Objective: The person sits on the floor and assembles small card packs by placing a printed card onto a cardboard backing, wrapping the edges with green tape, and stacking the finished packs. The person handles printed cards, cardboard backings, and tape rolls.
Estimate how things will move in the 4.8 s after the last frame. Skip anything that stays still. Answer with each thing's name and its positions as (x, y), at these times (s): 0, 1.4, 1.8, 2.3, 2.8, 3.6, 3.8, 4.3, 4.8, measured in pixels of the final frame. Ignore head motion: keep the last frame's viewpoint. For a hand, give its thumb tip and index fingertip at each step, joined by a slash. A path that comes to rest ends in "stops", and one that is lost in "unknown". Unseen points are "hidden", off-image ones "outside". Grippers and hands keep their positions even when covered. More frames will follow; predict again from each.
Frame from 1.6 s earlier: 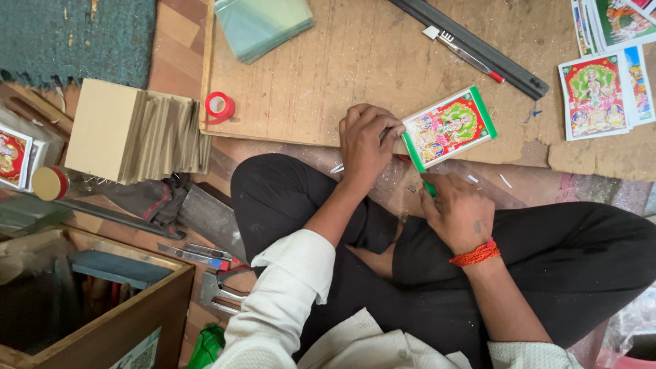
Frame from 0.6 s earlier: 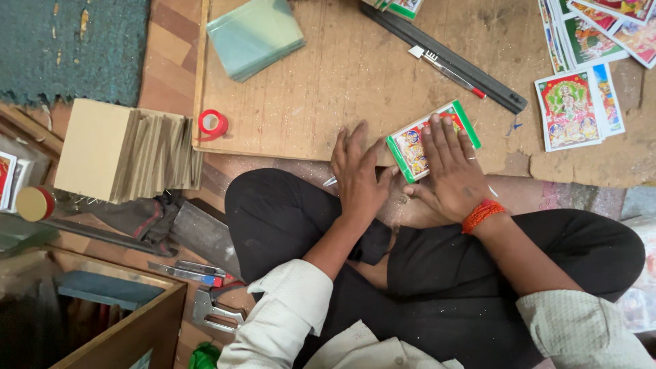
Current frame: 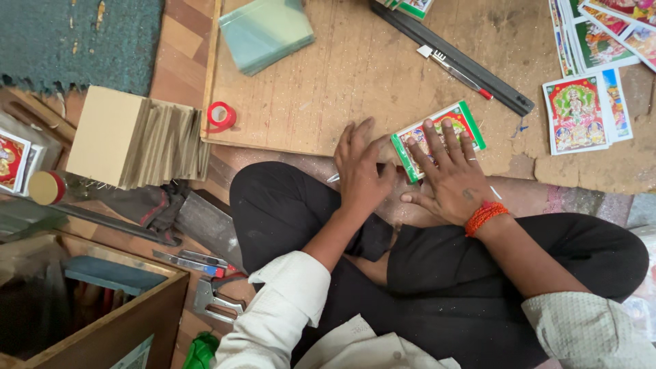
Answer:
green-taped card pack: (438, 140) (435, 140) (434, 137) (433, 138) (434, 136) (431, 136) (432, 136) outside outside
green tape roll: (414, 186) (414, 186) (414, 186) (412, 183) (418, 188) (431, 189) (474, 166) (486, 151) (487, 152)
small thin cutter blade: hidden (396, 148) (400, 156) (404, 166) (408, 177) (344, 137) (328, 127) hidden hidden
left hand: (389, 163)/(388, 137) (400, 150)/(396, 128) (352, 118)/(344, 94) (339, 121)/(337, 115) (390, 186)/(400, 176) (358, 150)/(366, 130) (406, 179)/(402, 125) outside (287, 28)/outside
right hand: (402, 198)/(410, 140) (399, 199)/(409, 137) (414, 191)/(431, 147) (397, 187)/(431, 147) (410, 190)/(424, 148) (433, 187)/(429, 153) (480, 164)/(474, 151) (487, 150)/(484, 141) (537, 124)/(546, 110)

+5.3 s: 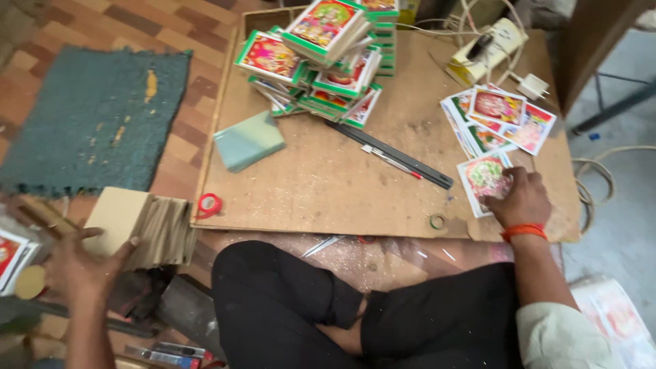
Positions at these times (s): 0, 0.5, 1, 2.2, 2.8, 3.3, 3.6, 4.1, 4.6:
tan cardboard backing: (116, 221) (331, 196) (372, 208) stops
red and green printed deity card: (486, 183) (505, 177) (474, 165) (374, 207) stops
left hand: (136, 245)/(96, 238) (330, 229)/(308, 204) (321, 217)/(313, 198) (350, 221)/(341, 208) (350, 222)/(341, 207) (348, 222)/(340, 207) (343, 221)/(337, 203) (342, 225)/(343, 207) (338, 227)/(335, 205)
right hand: (484, 198)/(508, 173) (520, 180)/(527, 180) (499, 173)/(499, 171) (412, 210)/(418, 200) (413, 211)/(419, 205) (412, 211)/(418, 205) (441, 198)/(443, 192) (453, 226)/(459, 219) (452, 226)/(456, 220)

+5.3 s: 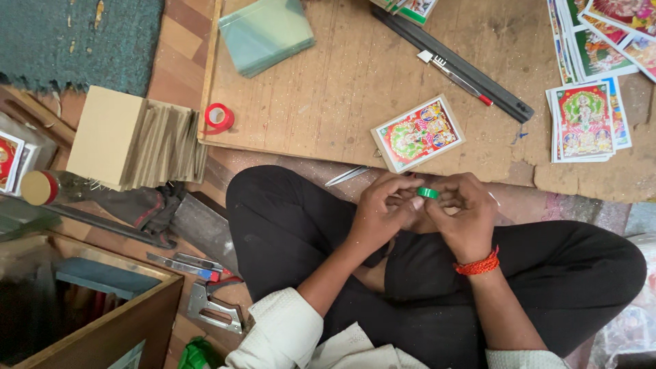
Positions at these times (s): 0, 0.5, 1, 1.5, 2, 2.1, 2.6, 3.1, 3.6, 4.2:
green tape roll: (427, 194) (425, 196) (411, 202) (407, 197) (406, 197) (405, 196) (406, 195) (405, 193) stops
left hand: (419, 201)/(422, 182) (411, 202)/(417, 188) (372, 146)/(371, 144) (373, 135)/(370, 134) (373, 135)/(369, 135) (374, 136)/(370, 133) (395, 169)/(376, 114) (370, 135)/(370, 119) (337, 121)/(331, 101) (338, 135)/(337, 121)
right hand: (430, 197)/(436, 187) (423, 198)/(431, 189) (403, 202)/(408, 197) (400, 198)/(402, 183) (399, 199)/(400, 183) (399, 200)/(399, 183) (399, 199)/(398, 181) (397, 197)/(396, 180) (397, 196)/(398, 179) (400, 192)/(416, 154)

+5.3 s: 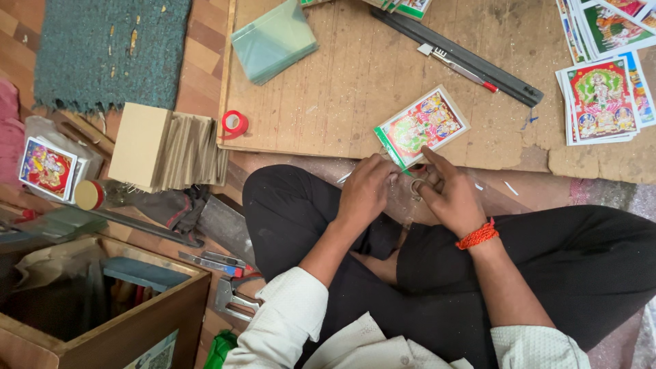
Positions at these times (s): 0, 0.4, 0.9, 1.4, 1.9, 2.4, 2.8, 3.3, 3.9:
green tape roll: (418, 188) (423, 181) (392, 193) (437, 180) (431, 169) (426, 175) (432, 201) (431, 201) hidden
tan cardboard backing: (421, 127) (420, 128) (423, 133) (411, 142) (434, 138) stops
red and green printed deity card: (422, 126) (421, 127) (425, 132) (411, 142) (434, 137) stops
left hand: (391, 178)/(396, 172) (383, 179)/(388, 171) (429, 119)/(451, 94) (388, 138)/(370, 118) (399, 159)/(396, 140) (418, 185)/(417, 178) (389, 145)/(383, 144) (393, 146)/(386, 145) (385, 148)/(380, 126)
right hand: (419, 189)/(425, 150) (428, 180)/(424, 150) (398, 191)/(388, 184) (445, 182)/(443, 168) (436, 171)/(434, 155) (433, 183)/(434, 170) (422, 202)/(429, 198) (422, 200)/(427, 195) (427, 203)/(426, 193)

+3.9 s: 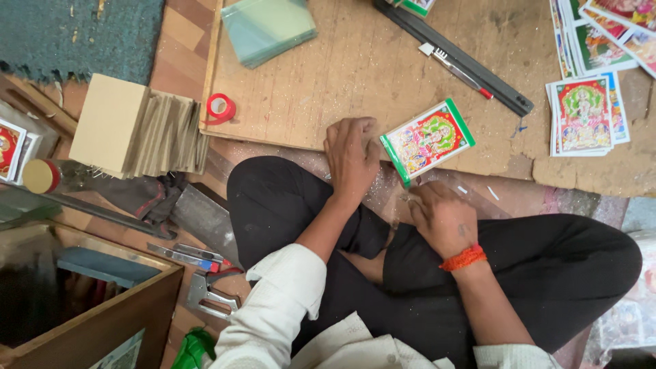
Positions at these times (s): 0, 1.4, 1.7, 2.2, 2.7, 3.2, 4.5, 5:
green tape roll: hidden hidden hidden (409, 182) (409, 182) (409, 182) (414, 194) (469, 166)
small thin cutter blade: hidden hidden hidden hidden (384, 135) hidden (403, 181) (345, 115)
left hand: (375, 145)/(372, 122) (390, 160)/(385, 136) (395, 155)/(383, 135) (403, 169)/(384, 132) (389, 139)/(383, 132) (347, 111)/(343, 96) (387, 190)/(398, 180) (400, 182)/(400, 132)
right hand: (413, 203)/(412, 193) (395, 192)/(400, 137) (393, 197)/(400, 135) (401, 194)/(400, 136) (400, 190)/(400, 132) (395, 198)/(430, 155) (412, 192)/(419, 153) (479, 166)/(473, 148)

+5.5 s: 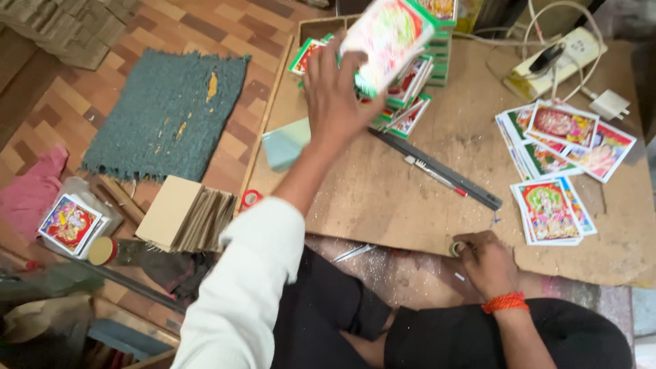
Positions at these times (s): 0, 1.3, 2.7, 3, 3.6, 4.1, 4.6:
red and green printed deity card: (386, 41) (377, 31) hidden hidden hidden hidden hidden
tan cardboard backing: (169, 211) (281, 177) (409, 218) (410, 220) stops
red and green printed deity card: (548, 211) (554, 200) (403, 214) (401, 214) (406, 218) stops
left hand: (377, 93)/(360, 62) (290, 212)/(262, 186) (381, 230)/(373, 212) (383, 230)/(375, 215) (383, 232)/(374, 220) stops
right hand: (462, 247)/(458, 239) (544, 226)/(586, 195) (429, 208)/(439, 185) (429, 210)/(438, 190) (451, 226)/(456, 219) stops

